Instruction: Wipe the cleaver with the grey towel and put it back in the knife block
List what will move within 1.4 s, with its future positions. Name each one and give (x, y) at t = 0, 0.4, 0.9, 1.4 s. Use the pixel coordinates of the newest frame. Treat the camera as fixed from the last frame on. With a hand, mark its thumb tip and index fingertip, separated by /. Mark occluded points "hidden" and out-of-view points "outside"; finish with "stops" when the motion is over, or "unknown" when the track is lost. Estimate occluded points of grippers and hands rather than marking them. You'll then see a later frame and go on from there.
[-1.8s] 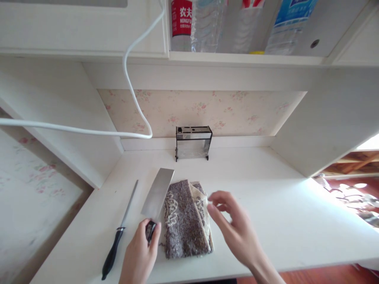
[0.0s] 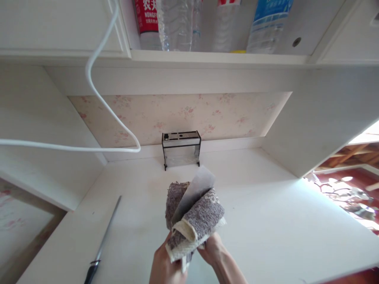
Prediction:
steel cleaver: (194, 193) (190, 195) (170, 208) (178, 187)
grey patterned towel: hidden (194, 199) (231, 176) (179, 214)
left hand: (182, 249)/(187, 253) (182, 244)/(186, 238) (156, 245)/(157, 242) (165, 238)/(169, 250)

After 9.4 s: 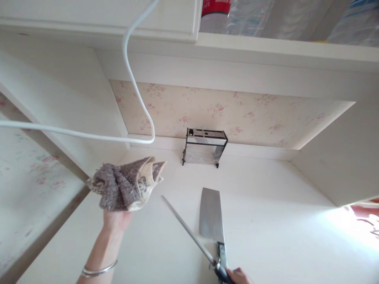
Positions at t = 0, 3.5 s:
grey patterned towel: (126, 185) (203, 244)

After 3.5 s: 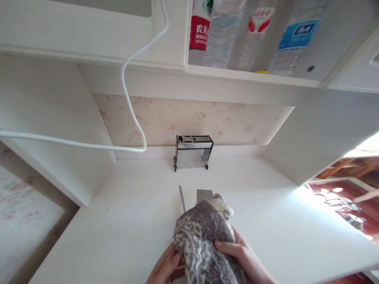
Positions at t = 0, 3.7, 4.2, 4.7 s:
steel cleaver: (205, 196) (209, 132) stops
grey patterned towel: (206, 241) (258, 223) stops
black-handled honing steel: (182, 200) (182, 200) (182, 200) (193, 227)
right hand: (219, 242)/(213, 221) (204, 132)/(207, 134) (206, 136)/(211, 131) (212, 207)/(210, 208)

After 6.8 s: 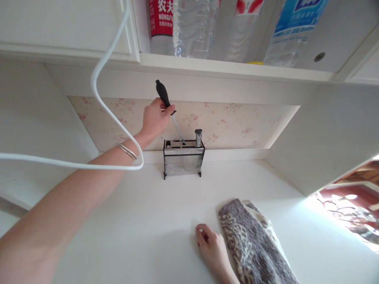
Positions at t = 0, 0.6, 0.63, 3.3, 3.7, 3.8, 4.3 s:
grey patterned towel: (255, 243) (255, 243) (255, 243) (255, 243) (255, 243) (255, 243) (273, 246)
black-handled honing steel: (172, 111) (184, 115) (185, 119) (240, 143) stops
black and metal knife block: (183, 159) (183, 159) (183, 159) (231, 162) stops
left hand: (173, 106)/(169, 107) (188, 112)/(184, 113) (189, 115)/(185, 116) unknown
right hand: (198, 229)/(195, 233) (198, 229)/(195, 233) (198, 229)/(195, 233) (251, 165)/(251, 151) (253, 167)/(262, 152) (251, 179)/(254, 166) (247, 235)/(247, 218)

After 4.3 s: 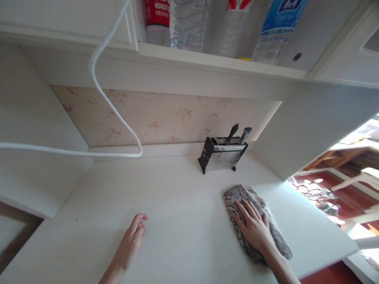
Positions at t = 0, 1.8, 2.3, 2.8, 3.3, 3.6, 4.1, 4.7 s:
left hand: (145, 226)/(147, 220) (141, 235)/(140, 243) (142, 234)/(141, 243) (143, 231)/(144, 239) (144, 233)/(144, 240) (144, 234)/(144, 241) (147, 234)/(150, 235) (146, 236)/(150, 242)
right hand: (235, 215)/(235, 201) (217, 227)/(213, 220) (183, 220)/(183, 227) (182, 221)/(181, 226) (182, 220)/(181, 225) (182, 221)/(181, 225) (184, 222)/(180, 219) (183, 223)/(178, 223)

